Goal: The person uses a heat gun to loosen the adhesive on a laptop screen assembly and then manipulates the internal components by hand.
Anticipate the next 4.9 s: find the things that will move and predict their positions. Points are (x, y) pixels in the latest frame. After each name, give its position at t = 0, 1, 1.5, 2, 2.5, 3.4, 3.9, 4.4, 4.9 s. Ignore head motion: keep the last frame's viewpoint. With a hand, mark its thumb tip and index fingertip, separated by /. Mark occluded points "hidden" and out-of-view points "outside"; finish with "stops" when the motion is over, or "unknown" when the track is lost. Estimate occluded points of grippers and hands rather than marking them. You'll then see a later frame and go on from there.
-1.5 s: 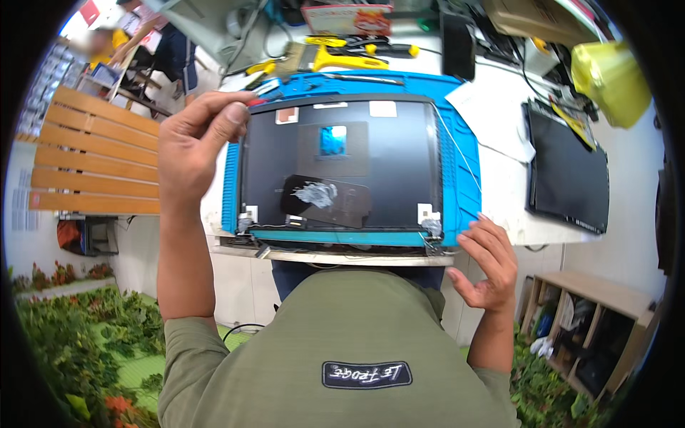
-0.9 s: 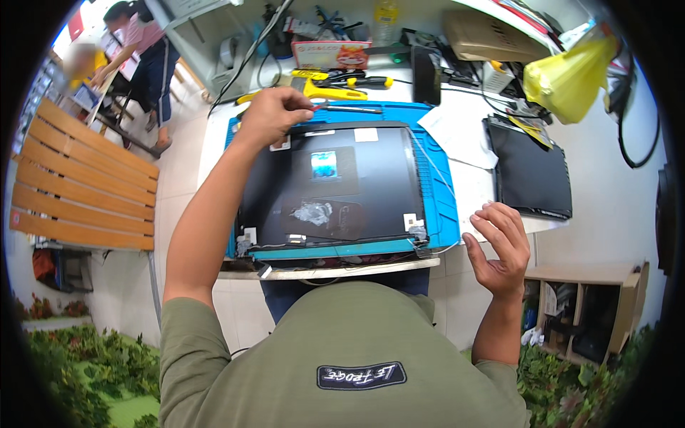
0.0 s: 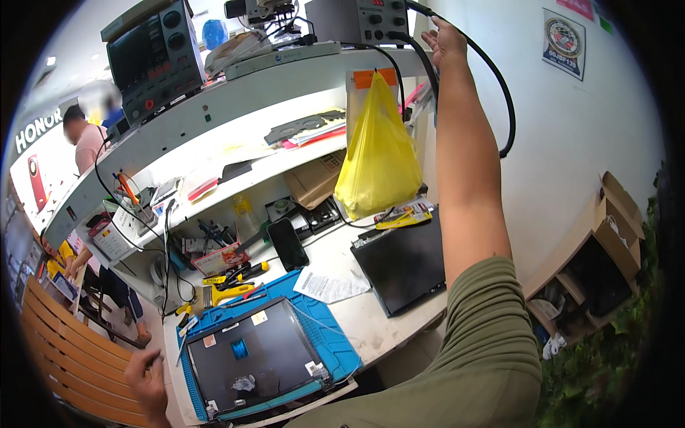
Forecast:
black heat gun: (444, 27) (406, 148) (327, 334) (280, 355) (282, 331) (297, 334) (306, 337) stops
left hand: (157, 360)/(156, 354) (153, 403)/(148, 390) (273, 382)/(267, 355) (309, 369)/(295, 341) (301, 347)/(293, 327) (314, 346)/(306, 329) (322, 350)/(313, 334) stops
right hand: (435, 17)/(437, 22) (478, 123)/(445, 114) (369, 294)/(300, 253) (259, 358)/(238, 306) (339, 396)/(347, 374) (345, 410)/(353, 405) (351, 409)/(362, 410) (346, 403)/(347, 396) (346, 401)/(346, 395)

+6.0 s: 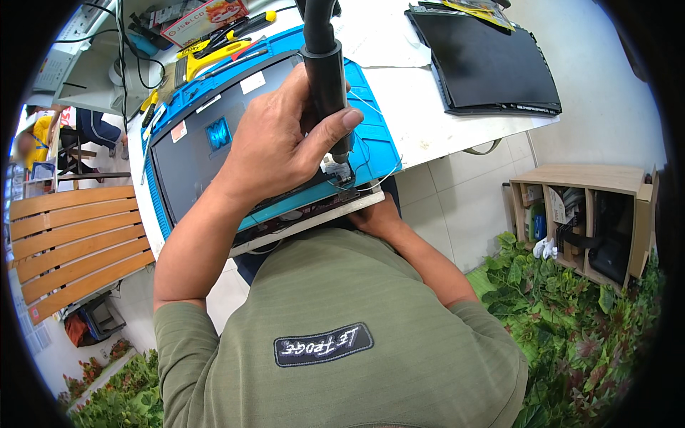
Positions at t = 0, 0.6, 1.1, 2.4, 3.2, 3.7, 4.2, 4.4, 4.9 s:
black heat gun: (327, 92) (322, 88) (310, 91) (310, 99) (311, 98) (309, 100) (323, 100) (318, 100) (326, 100)
left hand: (354, 122)/(337, 93) (356, 113)/(328, 94) (338, 115)/(320, 92) (339, 124)/(323, 100) (341, 124)/(324, 99) (337, 125)/(322, 102) (354, 125)/(331, 102) (347, 126)/(329, 101) (358, 127)/(331, 104)

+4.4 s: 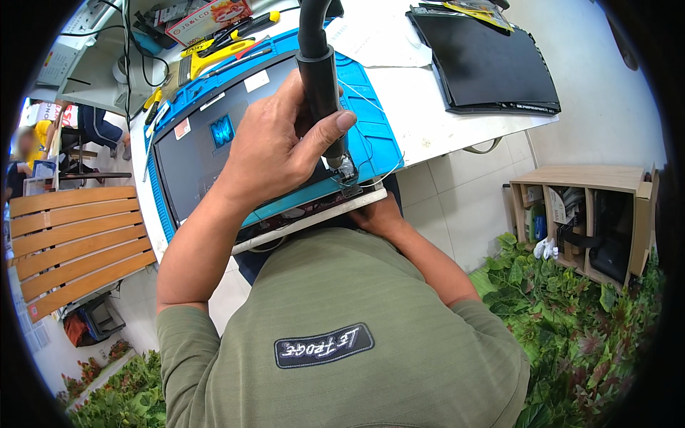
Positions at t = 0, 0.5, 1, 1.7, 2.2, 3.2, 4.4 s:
black heat gun: (322, 96) (330, 96) (336, 95) (339, 98) (342, 100) (329, 98) (329, 89)
left hand: (350, 122)/(333, 98) (362, 123)/(335, 101) (367, 123)/(339, 101) (369, 127)/(342, 104) (371, 127)/(346, 105) (356, 125)/(339, 100) (364, 113)/(336, 94)

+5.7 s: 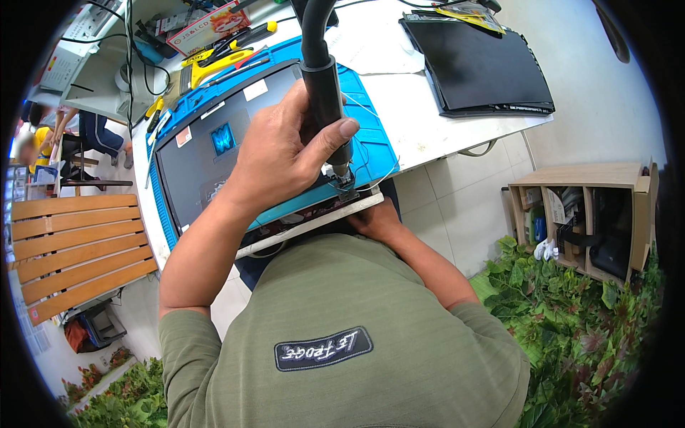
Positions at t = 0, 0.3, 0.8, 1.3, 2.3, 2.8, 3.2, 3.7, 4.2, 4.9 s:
black heat gun: (326, 105) (332, 100) (311, 96) (324, 100) (321, 106) (323, 108) (323, 107) (320, 107) (307, 107) (320, 97)
left hand: (356, 128)/(334, 108) (365, 121)/(339, 102) (342, 117)/(321, 98) (357, 121)/(331, 105) (348, 129)/(331, 106) (357, 130)/(331, 111) (356, 128)/(331, 108) (348, 130)/(331, 107) (338, 127)/(317, 107) (349, 119)/(328, 100)

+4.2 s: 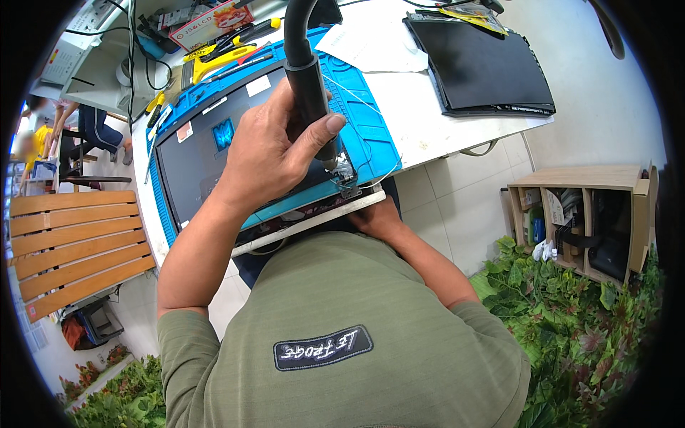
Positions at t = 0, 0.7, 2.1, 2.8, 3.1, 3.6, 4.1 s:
black heat gun: (311, 103) (325, 93) (344, 99) (335, 96) (340, 101) (342, 102) (338, 98)
left hand: (343, 123)/(321, 103) (353, 115)/(332, 97) (376, 125)/(349, 101) (366, 121)/(341, 101) stops

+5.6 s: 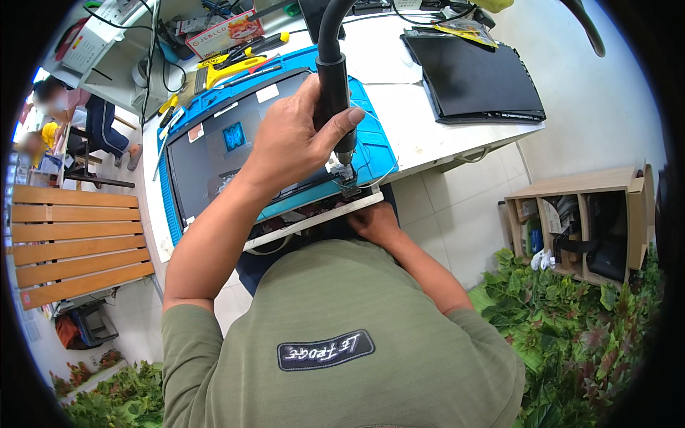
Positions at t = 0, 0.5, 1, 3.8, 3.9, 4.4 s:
black heat gun: (336, 98) (310, 84) (312, 4) hidden hidden hidden
left hand: (365, 116)/(339, 100) (346, 100)/(319, 81) (369, 67)/(322, 18) (151, 124)/(150, 132) (151, 120)/(150, 125) (181, 91)/(182, 85)
right hand: (349, 218)/(351, 215) (364, 228)/(366, 227) (490, 227)/(494, 230) (619, 108)/(622, 106) (601, 133)/(603, 131) (429, 205)/(429, 204)

